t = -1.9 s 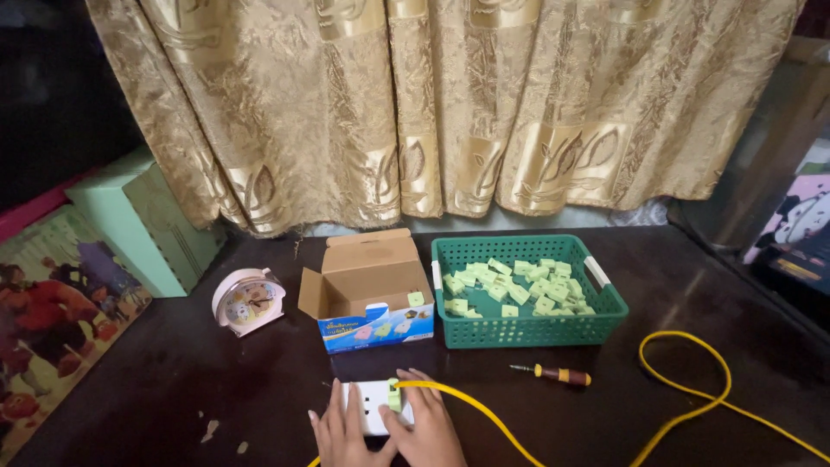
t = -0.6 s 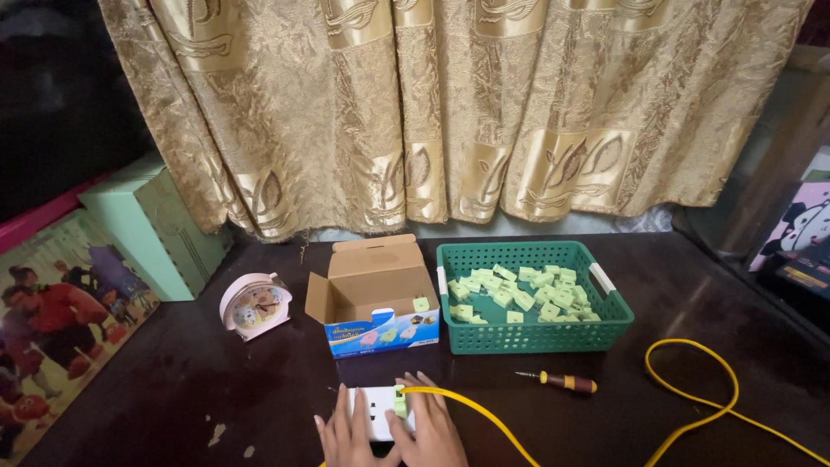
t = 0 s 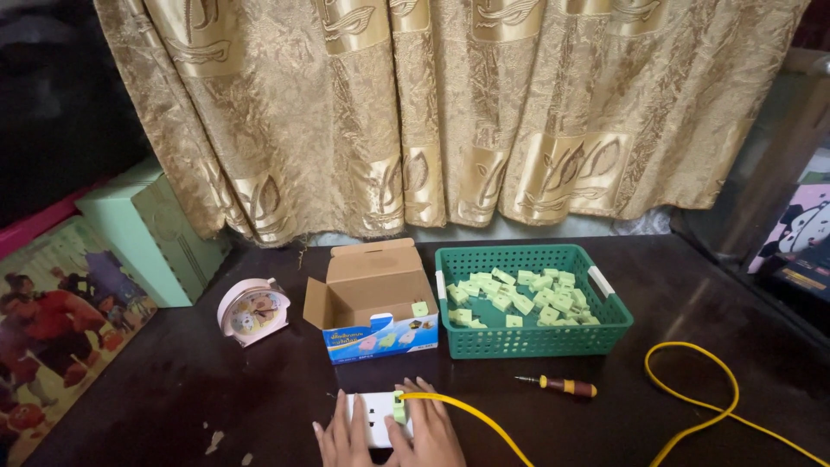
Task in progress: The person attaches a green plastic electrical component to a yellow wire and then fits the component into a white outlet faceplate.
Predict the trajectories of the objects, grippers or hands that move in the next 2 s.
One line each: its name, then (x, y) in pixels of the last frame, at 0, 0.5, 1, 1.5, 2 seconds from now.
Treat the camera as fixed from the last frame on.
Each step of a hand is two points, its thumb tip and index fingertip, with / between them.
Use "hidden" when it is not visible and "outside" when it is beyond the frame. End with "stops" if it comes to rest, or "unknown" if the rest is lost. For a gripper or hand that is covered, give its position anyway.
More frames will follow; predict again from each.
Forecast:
left hand: (390, 423)/(357, 397) (387, 422)/(358, 395) (373, 419)/(358, 395) (377, 420)/(358, 395) (384, 420)/(357, 394)

